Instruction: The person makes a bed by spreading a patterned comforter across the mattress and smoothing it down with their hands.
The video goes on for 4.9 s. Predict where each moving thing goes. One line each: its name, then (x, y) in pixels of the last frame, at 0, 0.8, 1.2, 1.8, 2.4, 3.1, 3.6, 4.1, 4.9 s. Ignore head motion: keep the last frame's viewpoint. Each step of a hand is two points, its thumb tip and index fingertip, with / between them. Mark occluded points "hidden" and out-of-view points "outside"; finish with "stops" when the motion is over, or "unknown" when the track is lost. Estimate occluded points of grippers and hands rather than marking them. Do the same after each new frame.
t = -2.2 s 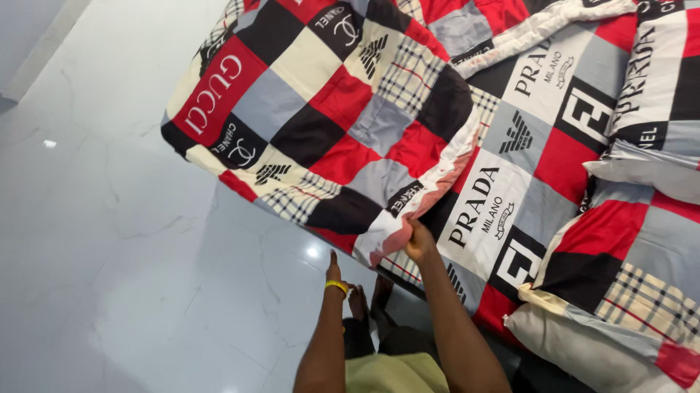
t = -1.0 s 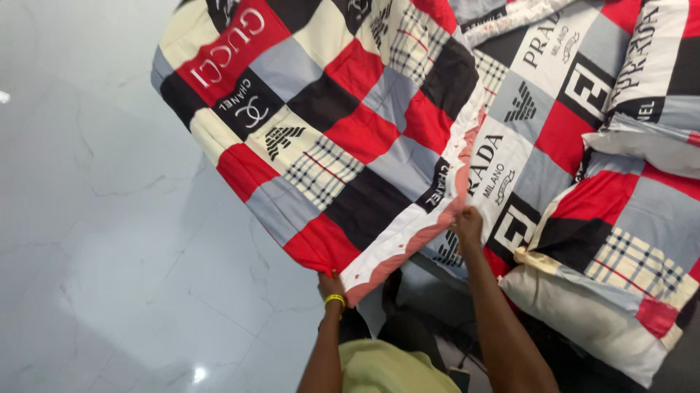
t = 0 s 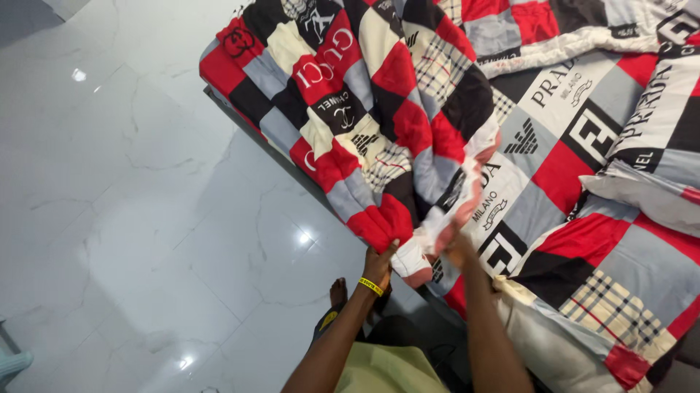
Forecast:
patchwork logo-print comforter: (377, 104) (373, 103) (364, 107) (363, 98) (338, 73) (343, 60) (329, 40) (318, 16) (292, 6)
left hand: (397, 240)/(396, 232) (379, 202)/(375, 191) (329, 183)/(344, 184) (303, 187)/(314, 182) (271, 130)/(294, 134) (238, 94)/(250, 98) (234, 23)/(249, 31) (205, 42)/(220, 47) (134, 5)/(140, 17)
right hand: (453, 221)/(445, 226) (464, 269)/(442, 250) (372, 227)/(380, 222) (383, 224)/(363, 207) (331, 198)/(344, 198) (291, 121)/(297, 117) (298, 130)/(307, 124) (254, 80)/(252, 74) (273, 91)/(275, 92)

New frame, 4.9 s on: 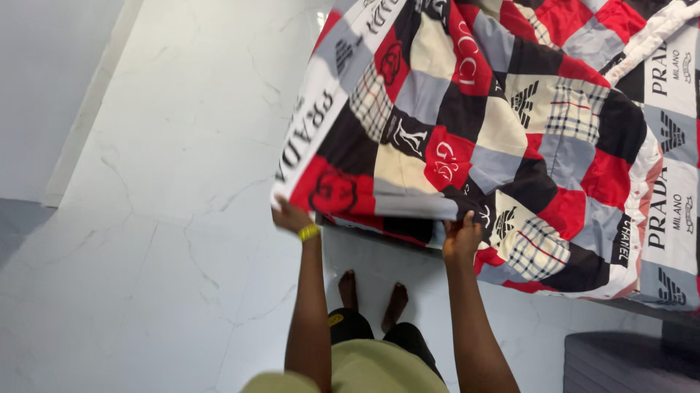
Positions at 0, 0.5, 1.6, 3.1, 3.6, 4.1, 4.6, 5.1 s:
patchwork logo-print comforter: (487, 126) (493, 134) (530, 139) (567, 167) (577, 172) (599, 179) (561, 186) (562, 189)
left hand: (277, 195)/(267, 198) (305, 241)/(318, 238) (503, 254)/(513, 249) (611, 293)/(611, 287) (634, 304)/(633, 299) (623, 311)/(620, 308) (628, 322)/(608, 329) (635, 317)/(626, 322)
right hand: (473, 212)/(467, 210) (446, 243)/(443, 235) (557, 281)/(553, 271) (639, 277)/(621, 272) (651, 281)/(617, 276) (682, 263)/(678, 244) outside outside

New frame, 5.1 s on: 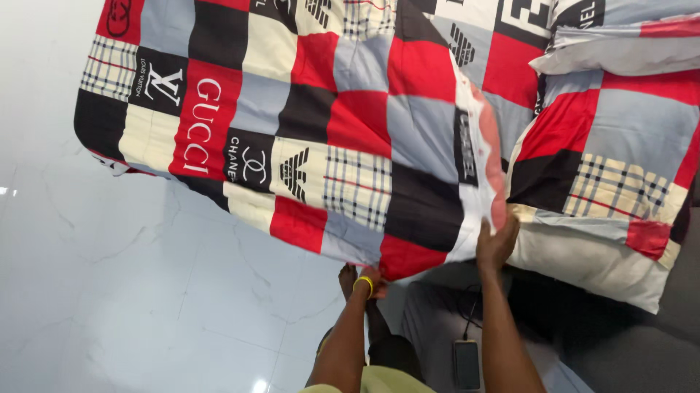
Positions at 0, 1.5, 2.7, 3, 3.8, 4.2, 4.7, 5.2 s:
patchwork logo-print comforter: (295, 115) (343, 39) stops
left hand: (390, 257)/(389, 263) (178, 197)/(193, 193) outside outside outside outside outside outside
right hand: (482, 222)/(507, 213) (224, 193)/(224, 190) outside/(5, 2) outside outside outside outside outside

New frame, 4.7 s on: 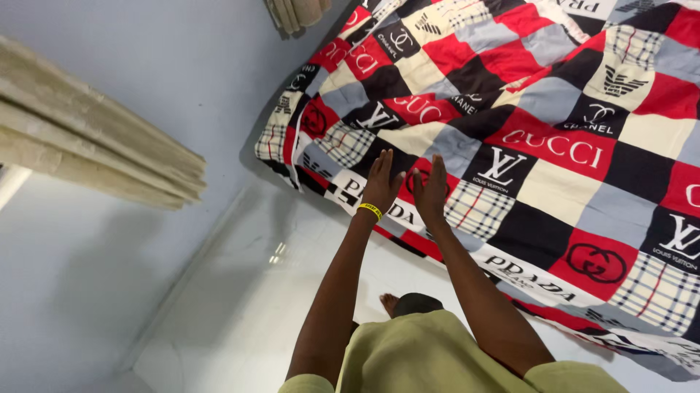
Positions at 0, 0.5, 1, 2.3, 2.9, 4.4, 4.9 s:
left hand: (404, 172)/(388, 147) (349, 144)/(344, 118) (346, 123)/(349, 99) (342, 118)/(361, 107) (341, 106)/(364, 97) (368, 66)/(384, 66) (383, 34)/(398, 39)
right hand: (416, 170)/(436, 155) (363, 144)/(383, 134) (353, 122)/(373, 117) (342, 124)/(355, 140) (342, 108)/(350, 123) (366, 64)/(365, 76) (383, 14)/(380, 29)

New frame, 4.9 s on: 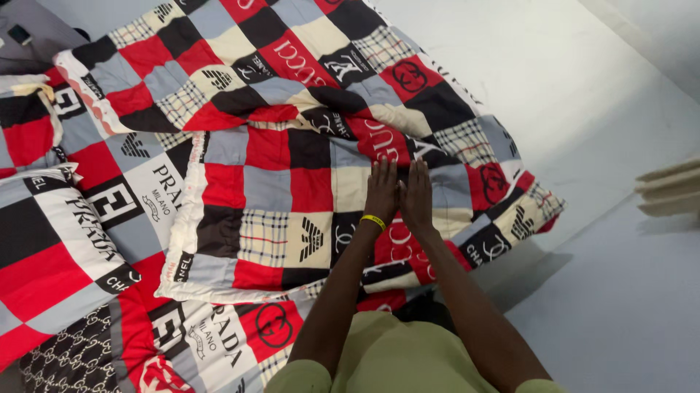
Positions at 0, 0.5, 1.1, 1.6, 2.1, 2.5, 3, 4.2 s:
patchwork logo-print comforter: (306, 126) (306, 126) (306, 126) (306, 126) (306, 126) (319, 163) (324, 174) (293, 195)
left hand: (400, 187)/(392, 162) (381, 209)/(373, 185) (307, 248)/(295, 222) (295, 272)/(276, 249) (273, 286)/(258, 265) (250, 289)/(241, 293) (252, 322)/(251, 310) outside
right hand: (401, 183)/(414, 163) (381, 208)/(395, 187) (308, 246)/(322, 226) (295, 274)/(304, 254) (269, 288)/(272, 270) (282, 303)/(284, 305) (290, 322)/(298, 319) (290, 365)/(281, 355)

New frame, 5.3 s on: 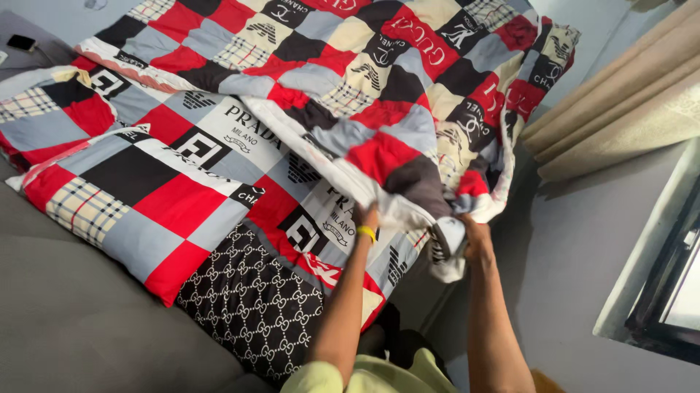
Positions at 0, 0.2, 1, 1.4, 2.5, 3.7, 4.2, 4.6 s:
patchwork logo-print comforter: (366, 87) (348, 101) (342, 105) (343, 110) (341, 110) (320, 67) stops
left hand: (379, 194)/(366, 191) (404, 261)/(385, 256) (405, 273)/(401, 265) (389, 245)/(393, 246) (356, 266)/(345, 258) (448, 175)/(447, 174) (492, 139)/(491, 137) (503, 96)/(499, 96)
right hand: (457, 214)/(456, 215) (466, 219)/(475, 223) (486, 248)/(506, 250) (413, 249)/(410, 263) (414, 266)/(421, 263) (470, 177)/(467, 178) (509, 148)/(504, 151) (509, 105)/(508, 105)

